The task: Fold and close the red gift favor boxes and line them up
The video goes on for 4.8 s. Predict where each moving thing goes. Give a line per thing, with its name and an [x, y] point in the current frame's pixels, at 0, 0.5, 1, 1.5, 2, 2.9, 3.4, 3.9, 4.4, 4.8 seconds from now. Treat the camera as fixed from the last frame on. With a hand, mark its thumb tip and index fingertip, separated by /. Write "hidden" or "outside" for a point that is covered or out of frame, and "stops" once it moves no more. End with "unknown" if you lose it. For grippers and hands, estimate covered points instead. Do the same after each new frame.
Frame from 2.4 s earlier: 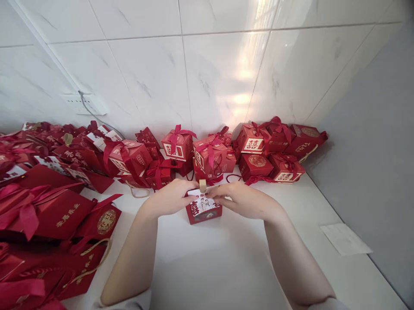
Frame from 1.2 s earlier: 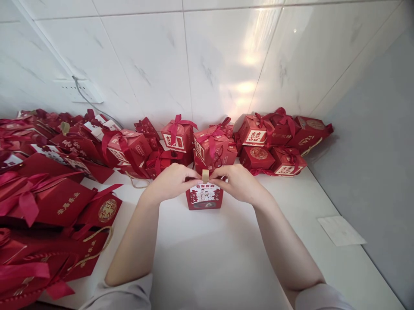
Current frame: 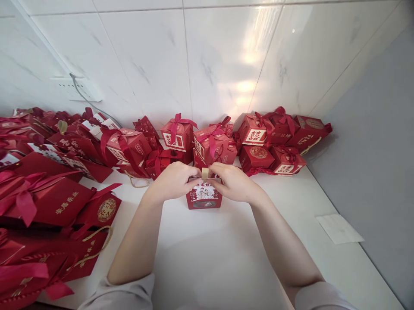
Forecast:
red favor box with white wedding-couple card and gold loop: [204, 194] [204, 194] [204, 194] [205, 191] [205, 190] [215, 177] [214, 142] [224, 131] [206, 139] [179, 134]
left hand: [201, 180]/[197, 184] [200, 180]/[199, 184] [206, 184]/[201, 185] [207, 182]/[203, 182] [209, 177]/[206, 181] [210, 168]/[211, 161] [188, 147]/[197, 141] [164, 142]/[191, 137] [178, 147]/[192, 138] [164, 143]/[182, 135]
right hand: [212, 180]/[215, 182] [215, 182]/[214, 182] [208, 174]/[209, 179] [209, 171]/[210, 176] [210, 170]/[213, 165] [238, 144]/[237, 133] [233, 143]/[224, 140] [244, 145]/[232, 136] [242, 153]/[231, 142] [266, 141]/[253, 132]

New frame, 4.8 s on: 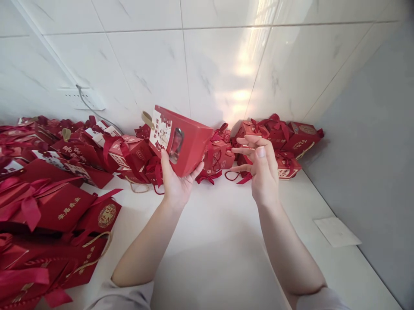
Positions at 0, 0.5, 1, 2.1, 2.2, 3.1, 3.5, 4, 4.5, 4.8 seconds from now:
red favor box with white wedding-couple card and gold loop: [179, 140] [207, 144] [217, 142] [205, 148] [203, 154] [164, 234] [173, 221] [186, 212] [211, 146] [204, 187]
left hand: [166, 149]/[182, 142] [190, 159]/[198, 151] [175, 150]/[177, 131] [164, 144]/[185, 139] [169, 144]/[185, 143] [168, 184]/[180, 183] [142, 165]/[174, 154] [163, 163]/[187, 159] [200, 168]/[196, 153] [197, 168]/[201, 165]
right hand: [259, 147]/[247, 139] [237, 160]/[233, 138] [218, 165]/[211, 155] [204, 178]/[198, 171] [206, 176]/[197, 178] [226, 215]/[223, 212] [227, 216]/[220, 208] [234, 223]/[222, 213] [227, 156]/[223, 148] [219, 174]/[214, 163]

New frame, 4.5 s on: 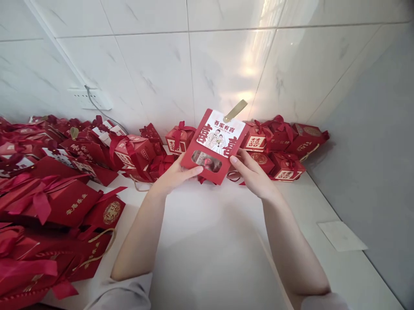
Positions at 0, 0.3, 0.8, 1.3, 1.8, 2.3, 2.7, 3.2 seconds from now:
red favor box with white wedding-couple card and gold loop: [215, 146] [207, 186] [206, 197] [207, 196] [208, 195] [210, 196] [208, 195] [200, 175]
left hand: [203, 168]/[200, 153] [201, 168]/[204, 165] [205, 187]/[208, 184] [206, 186]/[204, 188] [206, 186]/[206, 187] [207, 186]/[205, 189] [213, 181]/[211, 183] [187, 151]/[186, 152]
right hand: [230, 156]/[226, 149] [222, 174]/[217, 163] [221, 185]/[221, 188] [215, 179]/[209, 174] [229, 188]/[229, 185] [219, 173]/[220, 177] [213, 181]/[216, 177] [213, 180]/[214, 160]

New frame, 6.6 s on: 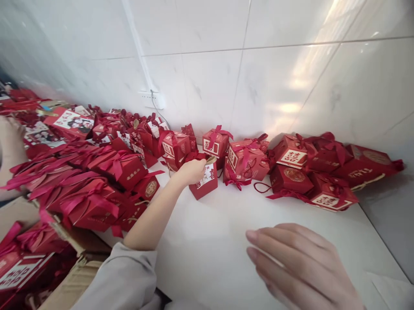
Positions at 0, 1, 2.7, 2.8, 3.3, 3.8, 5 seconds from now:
red floral-print favor box with red loop: [189, 138] [189, 138] [189, 138] [189, 138] [188, 139] [189, 136] [229, 188]

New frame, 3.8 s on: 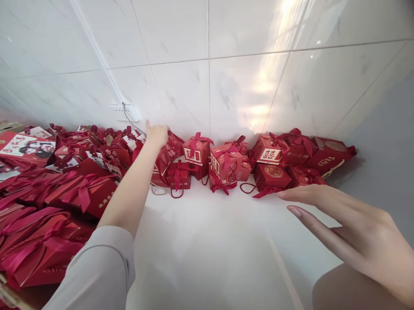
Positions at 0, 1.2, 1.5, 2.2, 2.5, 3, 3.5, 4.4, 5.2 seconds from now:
red floral-print favor box with red loop: [170, 148] [217, 197] [217, 198] [220, 206] [220, 207] [220, 207] [220, 208] [220, 205] [218, 205]
left hand: [167, 136]/[167, 134] [212, 192]/[215, 173] [216, 186]/[219, 187] [221, 190]/[219, 194] [219, 195]/[218, 195] [220, 195]/[219, 195] [218, 194]/[219, 194] [223, 194]/[219, 197] [225, 201]/[222, 186]
right hand: [300, 212]/[286, 202] [237, 196]/[232, 188] [234, 188]/[225, 182] [232, 193]/[226, 190] [230, 194]/[227, 195] [228, 194]/[225, 195] [226, 195]/[224, 193] [228, 193]/[230, 196] [230, 193]/[229, 204]

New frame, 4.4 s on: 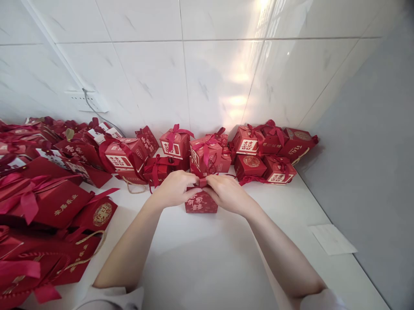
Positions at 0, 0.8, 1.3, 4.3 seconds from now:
red floral-print favor box with red loop: [201, 200] [198, 199] [200, 206] [204, 167]
left hand: [201, 189]/[197, 192] [202, 196]/[200, 181] [191, 195]/[194, 195] [191, 174]/[193, 159]
right hand: [206, 187]/[209, 190] [207, 187]/[206, 199] [215, 185]/[213, 181] unknown

